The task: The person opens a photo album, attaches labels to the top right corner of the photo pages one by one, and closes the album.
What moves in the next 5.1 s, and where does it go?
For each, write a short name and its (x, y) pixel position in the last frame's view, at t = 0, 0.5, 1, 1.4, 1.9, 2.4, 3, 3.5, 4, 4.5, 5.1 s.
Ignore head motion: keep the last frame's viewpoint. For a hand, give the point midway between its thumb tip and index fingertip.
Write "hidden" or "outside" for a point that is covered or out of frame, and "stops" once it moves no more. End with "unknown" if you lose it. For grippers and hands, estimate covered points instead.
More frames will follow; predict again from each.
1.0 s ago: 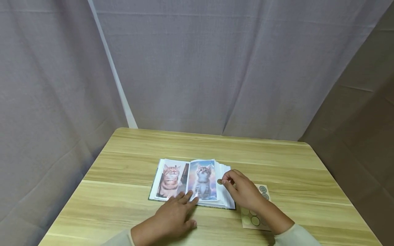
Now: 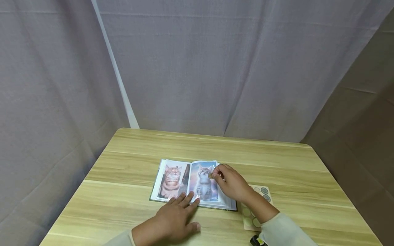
round gold sticker: (211, 176) (206, 173) (203, 171) (201, 170) (198, 168) (195, 167) (193, 167) (190, 166) stops
right hand: (220, 175) (216, 172) (212, 169) (210, 168) (208, 167) (204, 166) (201, 166) (199, 165) stops

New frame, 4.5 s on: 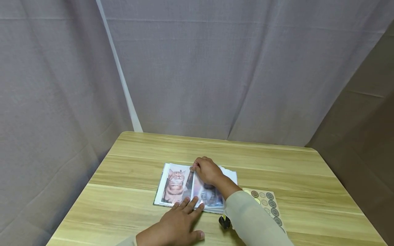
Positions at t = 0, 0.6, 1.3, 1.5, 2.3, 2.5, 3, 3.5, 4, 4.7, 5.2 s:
right hand: (201, 167) (200, 168) (199, 168) (199, 168) (198, 170) (197, 171) (199, 174) (205, 177) (214, 182) (229, 191) (241, 196)

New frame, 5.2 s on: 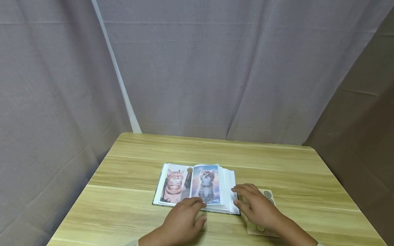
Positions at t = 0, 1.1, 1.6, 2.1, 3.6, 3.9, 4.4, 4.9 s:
left hand: (212, 210) (232, 223) (239, 223) (247, 222) (254, 209) (252, 201) (252, 196) (253, 203)
right hand: (239, 195) (258, 203) (264, 210) (267, 212) (271, 214) (270, 215) (265, 219) (263, 213)

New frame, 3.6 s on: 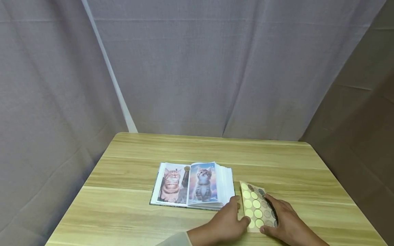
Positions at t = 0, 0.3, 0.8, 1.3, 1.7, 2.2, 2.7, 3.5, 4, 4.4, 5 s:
round gold sticker: (251, 187) (251, 187) (251, 187) (251, 187) (251, 187) (250, 197) stops
sheet of round gold stickers: (259, 208) (259, 209) (257, 214) (254, 214) (256, 214) (257, 215) (258, 217) stops
left hand: (251, 206) (249, 198) (249, 194) (250, 200) (254, 203) (256, 203) stops
right hand: (268, 210) (267, 211) (262, 215) (261, 210) (260, 197) (258, 194) (259, 195) (260, 197) (261, 196) (261, 197) (263, 199)

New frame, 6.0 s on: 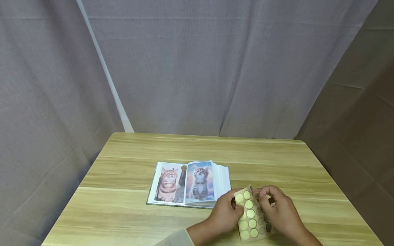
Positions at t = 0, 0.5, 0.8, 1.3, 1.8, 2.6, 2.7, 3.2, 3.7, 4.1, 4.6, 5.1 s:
round gold sticker: (256, 196) (258, 196) (258, 197) (259, 197) (257, 196) (256, 195) (256, 195) (255, 194) (253, 193) (248, 188) (240, 180) (234, 176)
left hand: (251, 198) (247, 203) (249, 202) (250, 203) (250, 205) (244, 208) (239, 205) (217, 201) (217, 208) stops
right hand: (265, 194) (266, 195) (267, 196) (268, 197) (266, 196) (265, 195) (265, 195) (265, 195) (262, 194) (258, 187) (250, 181) (244, 177)

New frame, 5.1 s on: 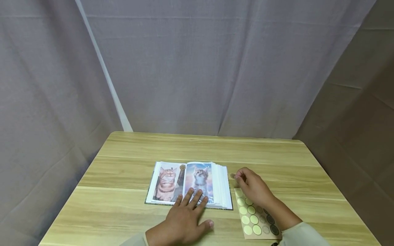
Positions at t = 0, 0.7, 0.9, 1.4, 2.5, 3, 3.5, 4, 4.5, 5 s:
round gold sticker: (233, 176) (228, 172) (226, 172) (223, 170) (216, 166) (213, 165) (210, 165) stops
right hand: (242, 176) (237, 173) (236, 172) (233, 171) (226, 165) (223, 163) (220, 163) (218, 163) (217, 164) (216, 161)

